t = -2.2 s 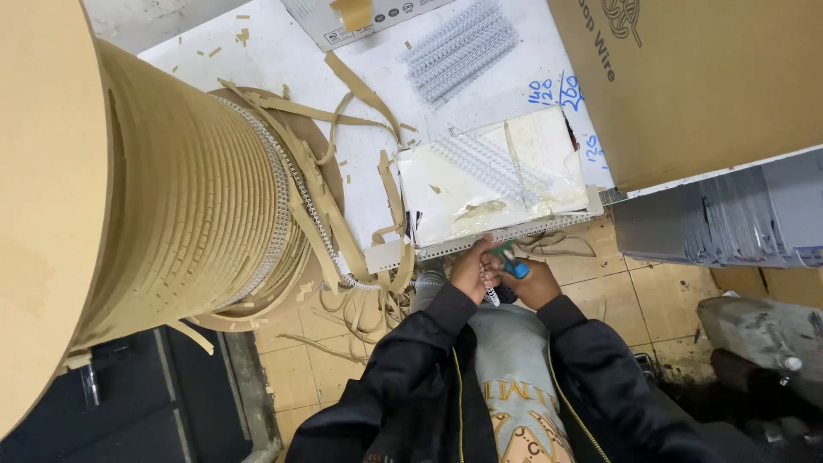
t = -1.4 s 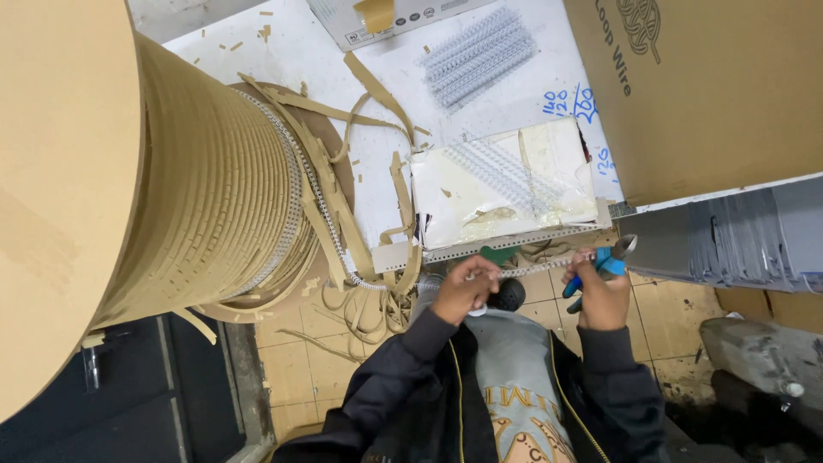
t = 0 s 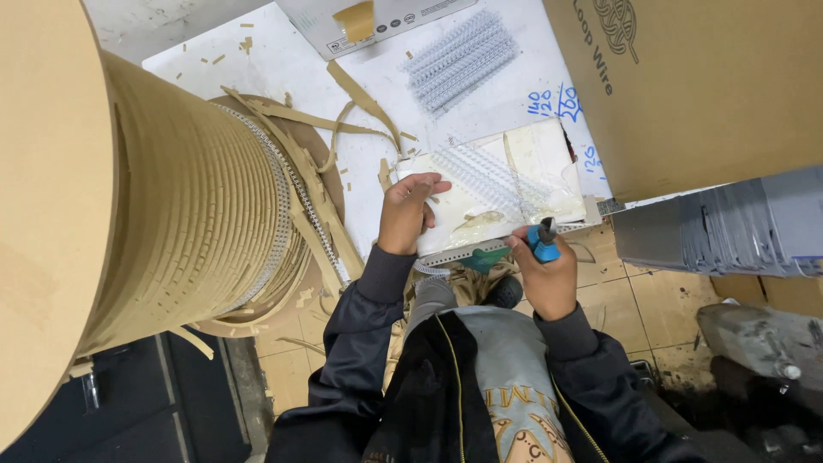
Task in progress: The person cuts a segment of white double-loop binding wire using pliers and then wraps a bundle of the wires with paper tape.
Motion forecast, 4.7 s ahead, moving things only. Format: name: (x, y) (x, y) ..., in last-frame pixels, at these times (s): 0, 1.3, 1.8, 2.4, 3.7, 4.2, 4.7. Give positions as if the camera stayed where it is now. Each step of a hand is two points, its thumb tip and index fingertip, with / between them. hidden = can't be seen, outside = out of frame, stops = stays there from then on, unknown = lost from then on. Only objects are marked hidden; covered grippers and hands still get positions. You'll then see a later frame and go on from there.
blue-handled cutting pliers: (544, 243) (596, 240) (596, 242) (499, 270) (592, 245) (596, 260) (550, 236)
long strand of white loop wire: (426, 268) (485, 269) (480, 254) (480, 304) (490, 304) (470, 313) (421, 273)
left hand: (427, 185)/(438, 178) (486, 284)/(478, 279) (482, 251)/(480, 281) (482, 252)/(486, 260) (492, 251)/(491, 258) (487, 278)/(492, 271) (430, 182)/(434, 164)
right hand: (516, 240)/(517, 232) (571, 225)/(580, 230) (572, 223)/(577, 230) (493, 279)/(501, 260) (588, 221)/(581, 234) (572, 252)/(575, 253) (529, 230)/(531, 219)

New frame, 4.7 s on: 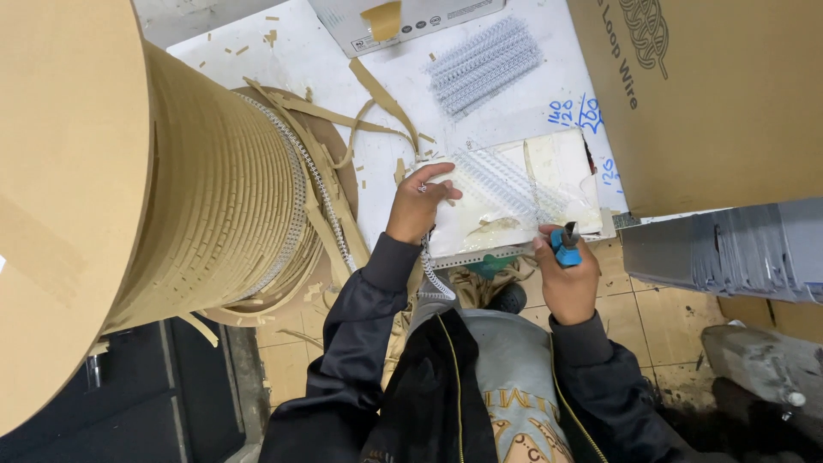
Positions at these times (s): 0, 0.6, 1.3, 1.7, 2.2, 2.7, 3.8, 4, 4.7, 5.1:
blue-handled cutting pliers: (564, 247) (557, 289) (614, 256) (614, 257) (512, 275) (513, 277) (585, 270) (555, 251) (554, 296) (540, 293)
long strand of white loop wire: (432, 275) (521, 268) (487, 271) (490, 258) (482, 311) (489, 316) (438, 324) (425, 291) (397, 321) (397, 314)
left hand: (447, 185)/(453, 167) (532, 245)/(537, 252) (489, 282)/(489, 293) (490, 260)/(495, 284) (490, 263)/(499, 268) (510, 255)/(505, 269) (461, 259)/(468, 248) (443, 201)/(451, 195) (526, 270)/(533, 271) (530, 259)/(537, 286)
right hand: (544, 240)/(547, 229) (518, 293)/(525, 282) (586, 236)/(596, 242) (591, 241)/(596, 250) (511, 287)/(516, 264) (502, 285)/(512, 292) (558, 262)/(559, 258) (532, 249)/(534, 240) (512, 297)/(524, 287) (505, 305)/(517, 298)

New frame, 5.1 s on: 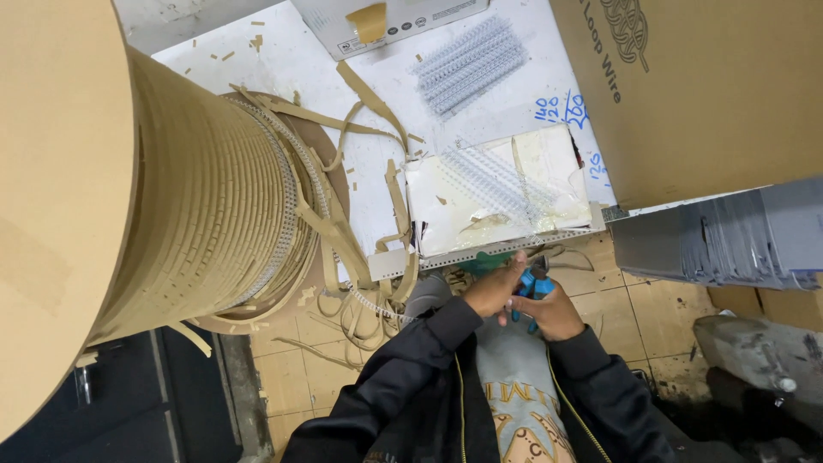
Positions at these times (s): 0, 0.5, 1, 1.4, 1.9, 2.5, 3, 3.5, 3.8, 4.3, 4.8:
blue-handled cutting pliers: (534, 286) (613, 246) (614, 249) (609, 252) (593, 258) (585, 264) (501, 268) (510, 277) (592, 255) (602, 253) (556, 252)
long strand of white loop wire: (392, 313) (501, 275) (488, 257) (482, 255) (488, 253) (483, 255) (470, 291) (483, 295) (491, 292) (402, 294) (360, 282)
left hand: (522, 252)/(530, 280) (496, 290)/(490, 302) (485, 260)/(475, 287) (479, 253)/(475, 285) (486, 256)/(482, 283) (485, 260)/(487, 286) (479, 265)/(482, 265) (502, 252)/(492, 265) (496, 251)/(495, 255) (506, 269)/(508, 266) (433, 209)/(441, 200)
right hand: (500, 299)/(510, 292) (586, 232)/(594, 234) (588, 233)/(600, 234) (584, 234)/(596, 236) (579, 238)/(578, 246) (575, 246)/(566, 258) (496, 277)/(504, 255) (504, 281)/(510, 291) (580, 236)/(572, 246) (584, 237)/(585, 246) (528, 254)/(530, 250)

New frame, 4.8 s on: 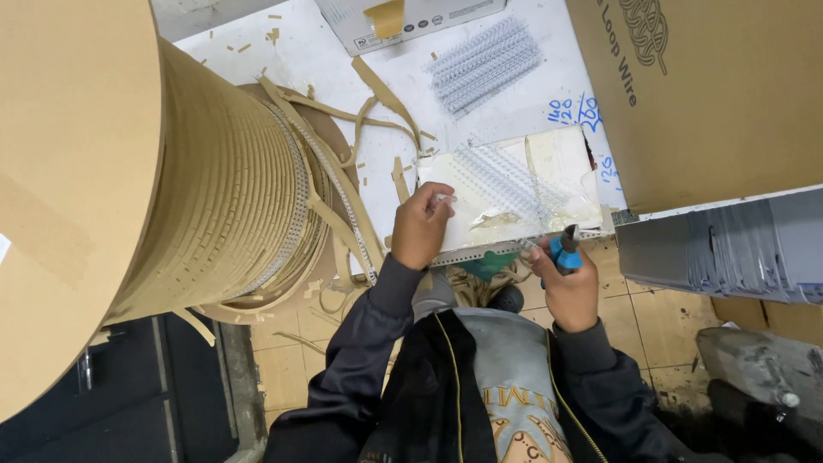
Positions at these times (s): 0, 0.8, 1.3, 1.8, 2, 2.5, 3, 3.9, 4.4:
blue-handled cutting pliers: (566, 251) (591, 249) (598, 173) (544, 168) (545, 168) (544, 167) (549, 156) (557, 163) (557, 163)
long strand of white loop wire: (370, 271) (352, 236) stops
small bunch of white wire segments: (505, 184) (512, 184) (501, 185) (486, 61) (503, 53) hidden hidden hidden hidden
bundle of white loop wires: (485, 66) (485, 66) (485, 66) (485, 66) (485, 66) (497, 48) (497, 66) (466, 72) (486, 87)
left hand: (444, 203)/(452, 194) (508, 206)/(539, 164) (486, 204)/(486, 184) (474, 55)/(476, 36) (494, 51)/(493, 30) (504, 90)/(492, 15) (491, 90)/(494, 42) (489, 57)/(465, 61) (473, 73)/(482, 26)
right hand: (538, 251)/(540, 247) (572, 243)/(571, 243) (591, 185)/(616, 163) (532, 163)/(563, 139) (533, 157)/(565, 135) (533, 149)/(566, 128) (534, 126)/(570, 98) outside/(481, 47) (510, 44)/(477, 41)

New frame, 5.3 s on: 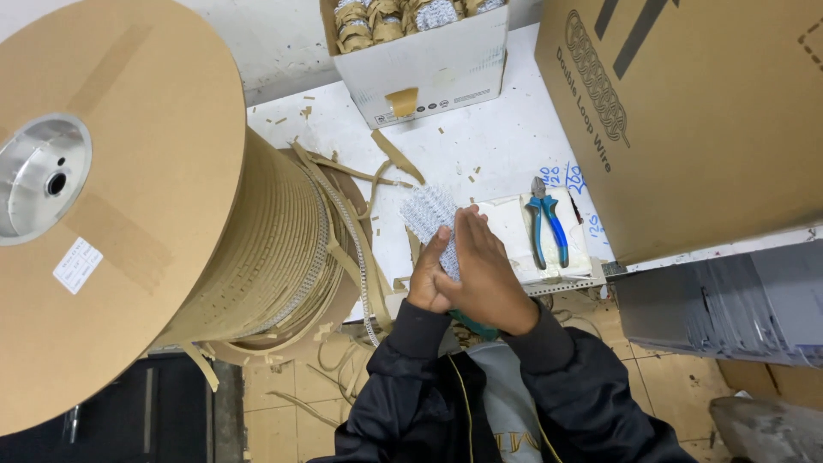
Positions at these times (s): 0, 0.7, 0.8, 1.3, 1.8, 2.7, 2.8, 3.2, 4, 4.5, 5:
bundle of white loop wires: (444, 238) (428, 294) (432, 297) (435, 316) (462, 332) (450, 352) (434, 344) (413, 337) (356, 338) (374, 317) (411, 338)
brown paper tape strip: (401, 158) (401, 158) (401, 158) (401, 158) (401, 158) (401, 158) (401, 158) (401, 158) (399, 173) (455, 176) (491, 358)
left hand: (454, 218)/(468, 218) (440, 290)/(439, 300) (443, 295)/(446, 298) (444, 306)/(447, 304) (471, 347)/(472, 311) (468, 364)/(459, 295) (457, 361)/(458, 301) (431, 334)/(438, 330) (353, 338)/(365, 319) (368, 320)/(373, 294) (396, 335)/(410, 296)
right hand: (434, 277)/(459, 212) (443, 308)/(440, 267) (445, 310)/(444, 269) (442, 332)/(444, 278) (451, 303)/(457, 291) (454, 338)/(458, 272) (428, 369)/(460, 286) (418, 425)/(429, 330) (399, 194)/(407, 199) (467, 188)/(461, 181) (504, 382)/(501, 362)

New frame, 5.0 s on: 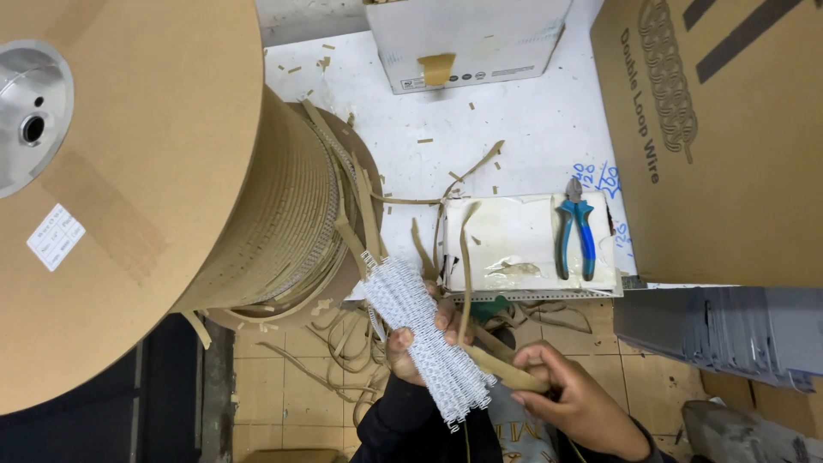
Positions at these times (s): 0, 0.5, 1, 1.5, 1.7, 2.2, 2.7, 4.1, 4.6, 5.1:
bundle of white loop wires: (427, 340) (313, 402) outside outside outside (433, 351) (473, 353) (483, 365) (483, 367) (436, 345)
brown paper tape strip: (508, 369) (411, 417) (300, 432) (360, 430) (408, 418) (526, 367) (507, 353) (510, 335) (513, 334) (517, 332)
left hand: (411, 335)/(430, 294) (290, 437)/(304, 350) outside outside outside (444, 358)/(451, 302) (471, 356)/(470, 354) (477, 361)/(517, 339) (479, 361)/(509, 367) (430, 338)/(486, 300)
right hand: (516, 393)/(514, 370) (480, 420)/(473, 418) (366, 319)/(348, 324) (416, 421)/(418, 416) (496, 384)/(496, 388) (514, 392)/(496, 328) (507, 357)/(513, 347) (536, 307)/(512, 299) (510, 325)/(498, 300) (553, 338)/(547, 336)

